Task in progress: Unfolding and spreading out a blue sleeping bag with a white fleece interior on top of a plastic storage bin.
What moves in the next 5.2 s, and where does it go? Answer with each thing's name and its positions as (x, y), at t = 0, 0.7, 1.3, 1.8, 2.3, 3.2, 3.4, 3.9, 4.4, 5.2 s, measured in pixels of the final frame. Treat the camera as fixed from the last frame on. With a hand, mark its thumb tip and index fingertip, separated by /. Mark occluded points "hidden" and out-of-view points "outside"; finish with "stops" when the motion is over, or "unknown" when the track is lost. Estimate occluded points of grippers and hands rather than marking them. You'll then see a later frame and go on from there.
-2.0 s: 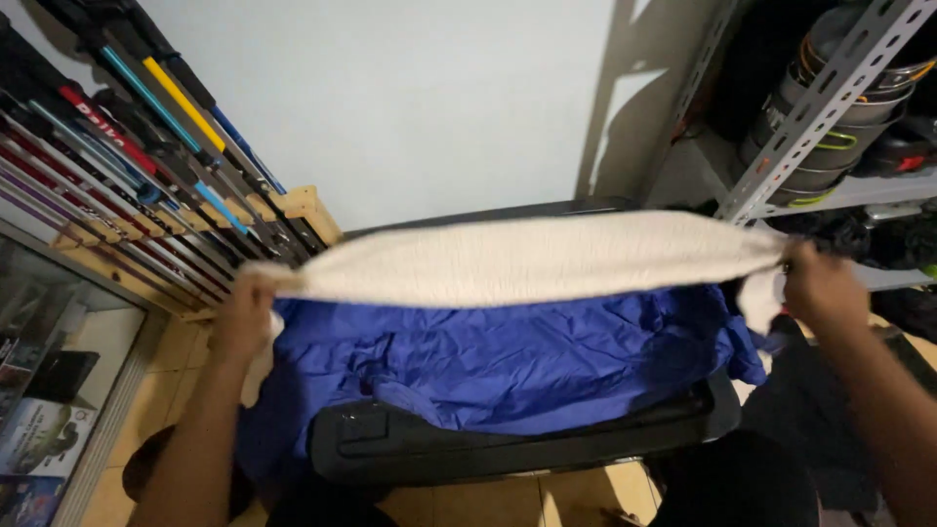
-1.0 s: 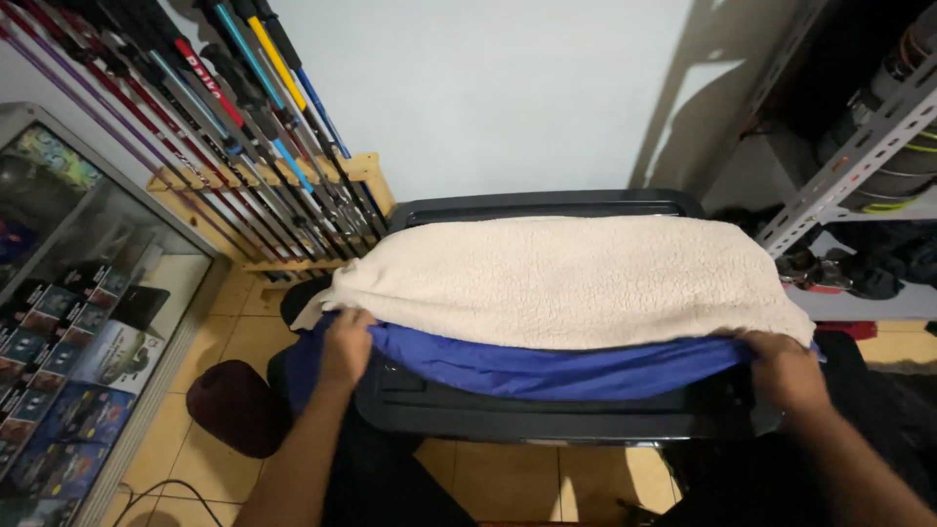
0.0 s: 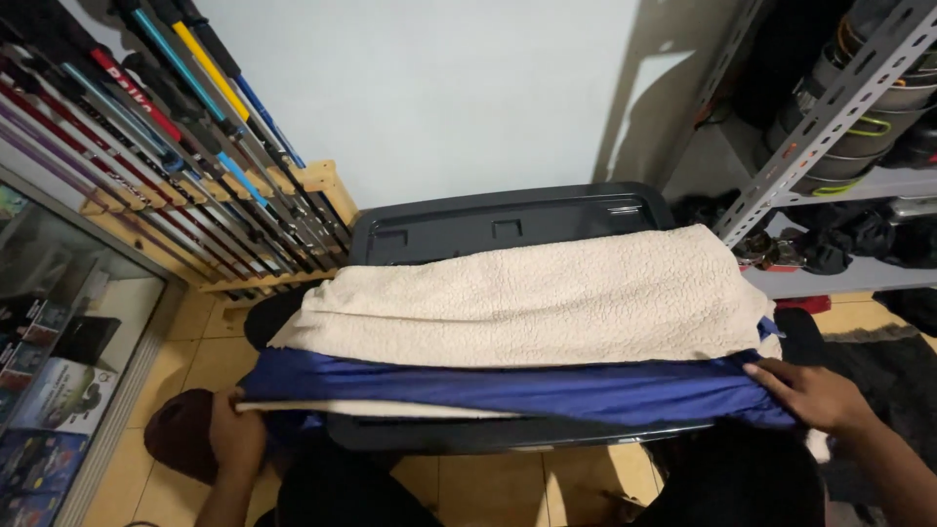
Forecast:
blue sleeping bag with white fleece lining: (527, 334) (502, 325) (515, 355) (525, 350) (544, 358) (519, 318) (523, 336) stops
left hand: (250, 404)/(252, 391) (212, 353)/(193, 313) (290, 405)/(304, 368) (401, 316)/(400, 286) (314, 411)/(302, 397) (187, 308)/(177, 293) (212, 384)/(212, 362) (243, 468)/(240, 438) (332, 434)/(340, 416) (458, 452)/(465, 425)
right hand: (752, 369)/(752, 365) (757, 371)/(767, 337) (732, 372)/(742, 325) (753, 294)/(750, 274) (800, 410)/(786, 374) (837, 287)/(832, 252) (830, 350)/(810, 315) (828, 423)/(815, 384) (750, 427)/(741, 401) (600, 482)/(582, 434)

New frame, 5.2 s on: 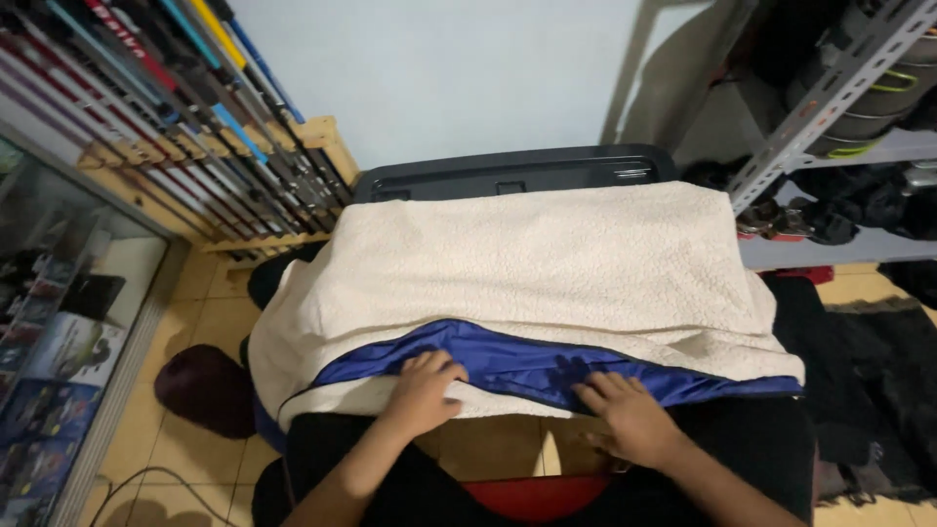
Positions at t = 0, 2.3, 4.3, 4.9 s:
blue sleeping bag with white fleece lining: (527, 300) (532, 299) (513, 148) (522, 280)
left hand: (457, 404)/(464, 379) (245, 366)/(253, 360) (153, 224)/(110, 191) (243, 397)/(267, 358)
right hand: (594, 435)/(579, 390) (836, 354)/(843, 317) outside (805, 393)/(818, 352)

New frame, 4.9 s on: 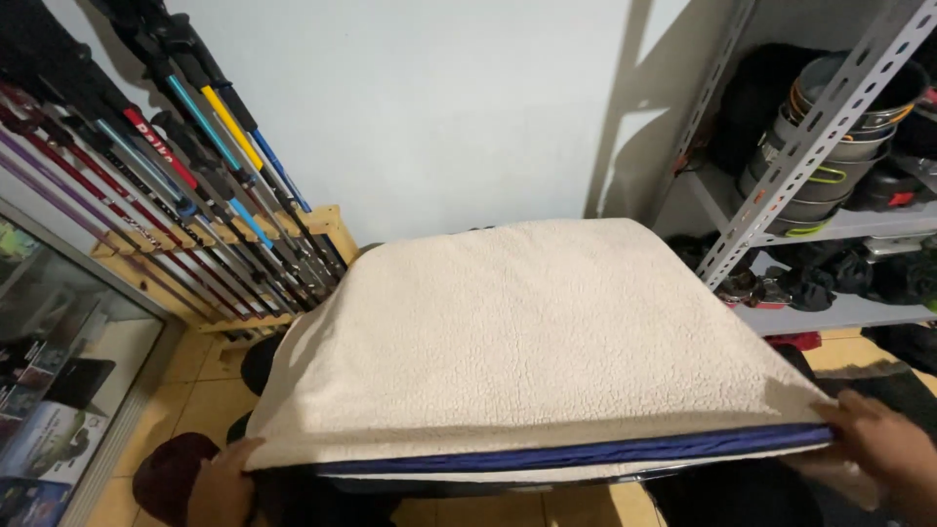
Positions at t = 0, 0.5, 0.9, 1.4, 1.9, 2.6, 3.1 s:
blue sleeping bag with white fleece lining: (520, 351) (513, 360) (514, 352) (513, 361) (520, 369) (508, 377) (507, 377)
left hand: (235, 483)/(263, 439) (300, 466)/(315, 445) (475, 492)/(492, 447) (504, 474)/(510, 454) (518, 498)/(508, 482) (508, 490)/(520, 482) (509, 493)/(515, 487)
right hand: (808, 460)/(813, 416) (791, 463)/(776, 439) (570, 498)/(548, 433) (550, 499)/(527, 443) (563, 486)/(561, 472) (537, 497)/(534, 475) (547, 492)/(542, 475)

